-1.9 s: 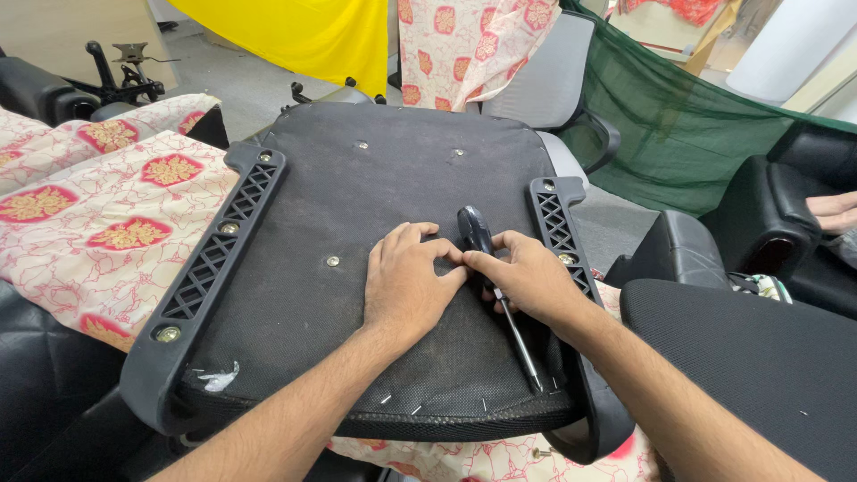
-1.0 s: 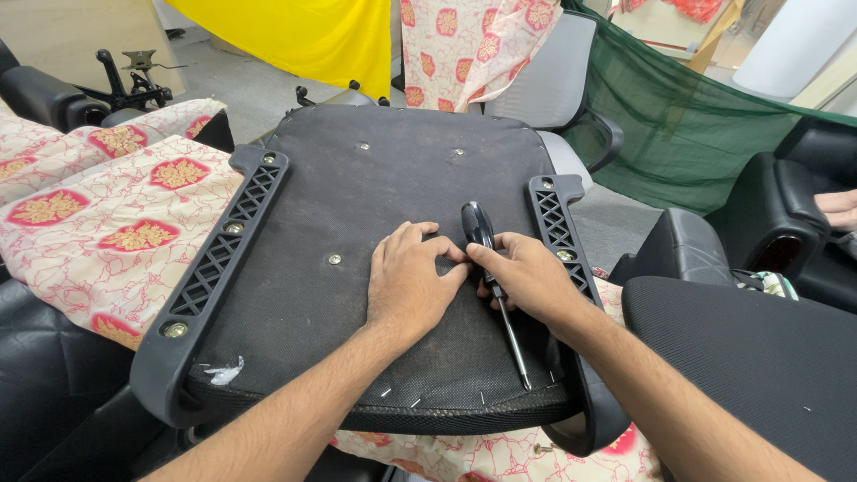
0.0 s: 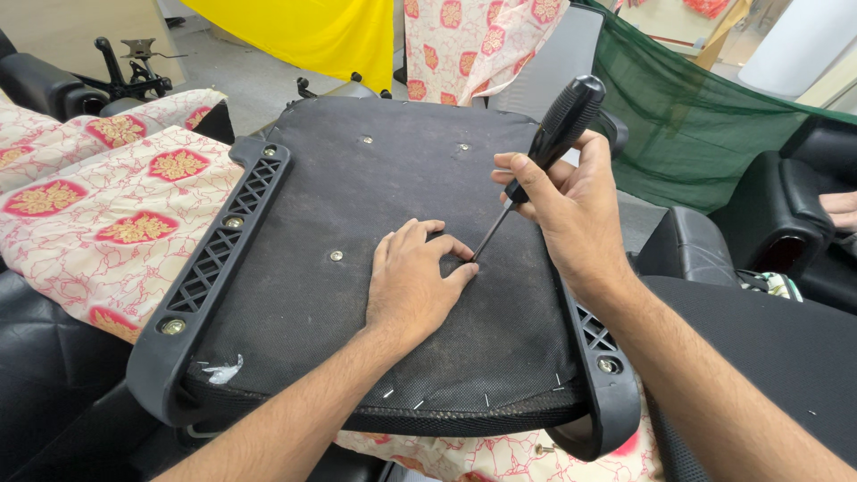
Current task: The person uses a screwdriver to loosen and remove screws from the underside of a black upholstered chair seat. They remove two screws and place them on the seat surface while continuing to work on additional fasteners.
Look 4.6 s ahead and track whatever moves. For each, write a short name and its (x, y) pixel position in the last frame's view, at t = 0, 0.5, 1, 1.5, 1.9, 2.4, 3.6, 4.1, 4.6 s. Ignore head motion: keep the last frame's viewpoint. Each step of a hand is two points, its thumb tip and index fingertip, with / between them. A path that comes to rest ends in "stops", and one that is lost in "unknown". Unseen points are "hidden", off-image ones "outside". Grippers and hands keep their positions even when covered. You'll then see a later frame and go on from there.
black-handled screwdriver: (530, 174) (510, 168) (514, 167) (517, 173) (514, 176) (522, 176) (512, 171) (512, 170) (504, 169)
right hand: (521, 154)/(546, 141) (483, 176)/(511, 158) (490, 181)/(515, 166) (493, 189)/(513, 167) (497, 199)/(510, 176) (500, 195)/(510, 182) (491, 198)/(494, 168) (495, 195)/(498, 171) (492, 189)/(493, 161)

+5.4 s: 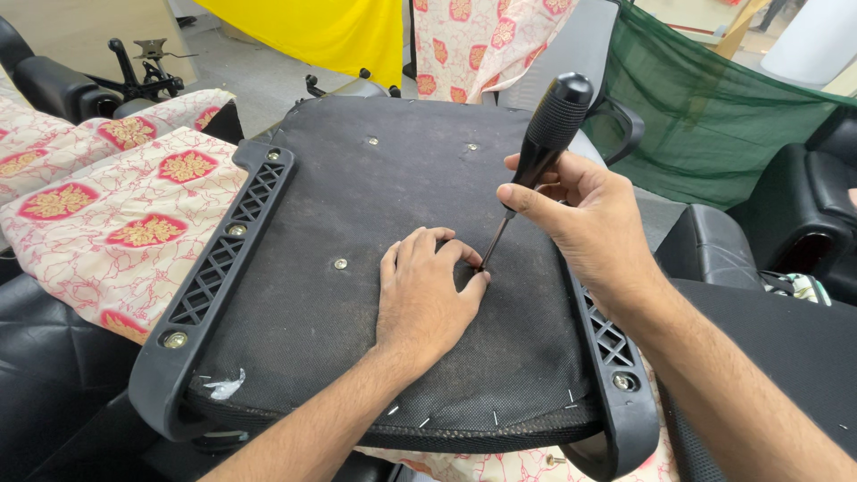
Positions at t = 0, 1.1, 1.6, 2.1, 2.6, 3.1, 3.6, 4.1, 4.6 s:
black-handled screwdriver: (526, 174) (524, 171) (529, 172) (528, 170) (530, 173) (547, 180) (548, 181) (539, 172) (533, 166)
right hand: (508, 197)/(510, 173) (517, 194)/(514, 160) (509, 192)/(512, 170) (512, 192)/(513, 164) (522, 194)/(515, 157) (537, 203)/(531, 158) (531, 206)/(534, 162) (514, 188)/(515, 166) (508, 178)/(513, 160)

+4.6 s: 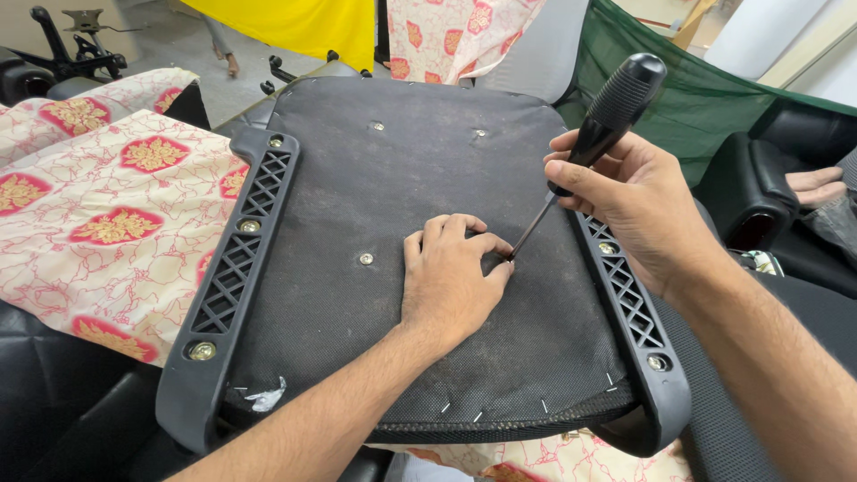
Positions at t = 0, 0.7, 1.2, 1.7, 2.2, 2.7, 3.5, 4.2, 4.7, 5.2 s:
black-handled screwdriver: (578, 158) (554, 153) (557, 157) (554, 162) (550, 160) (566, 159) (567, 156) (560, 156) (563, 163) (568, 155)
right hand: (554, 169)/(555, 152) (544, 177)/(532, 152) (538, 181)/(533, 146) (537, 181)/(532, 153) (530, 174)/(530, 158) (536, 179)/(535, 155) (551, 181)/(549, 149) (543, 175)/(539, 151) (548, 178)/(544, 156) (547, 165)/(540, 146)

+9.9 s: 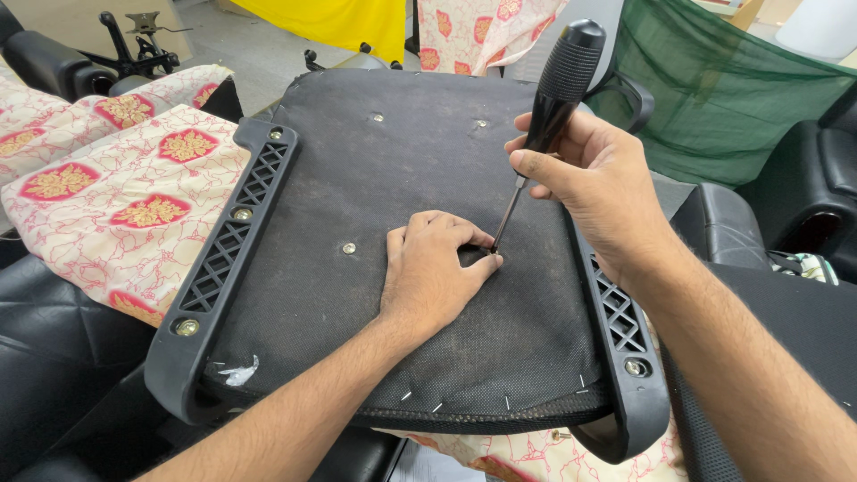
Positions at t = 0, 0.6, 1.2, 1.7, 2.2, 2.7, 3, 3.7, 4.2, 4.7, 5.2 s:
black-handled screwdriver: (538, 139) (540, 140) (568, 126) (555, 246) (547, 251) stops
left hand: (498, 263)/(486, 250) (500, 263)/(487, 249) (499, 263)/(487, 252) (503, 266)/(484, 257) (503, 265)/(484, 258) (496, 259)/(496, 243) (501, 261)/(496, 235) (496, 261)/(500, 238) (497, 262)/(502, 230) (501, 265)/(498, 239) (502, 264)/(497, 231)
right hand: (519, 157)/(520, 129) (517, 161)/(517, 129) (552, 127)/(546, 112) (519, 214)/(533, 184) (514, 221)/(531, 186) (512, 222)/(531, 186) (512, 224)/(530, 187) stops

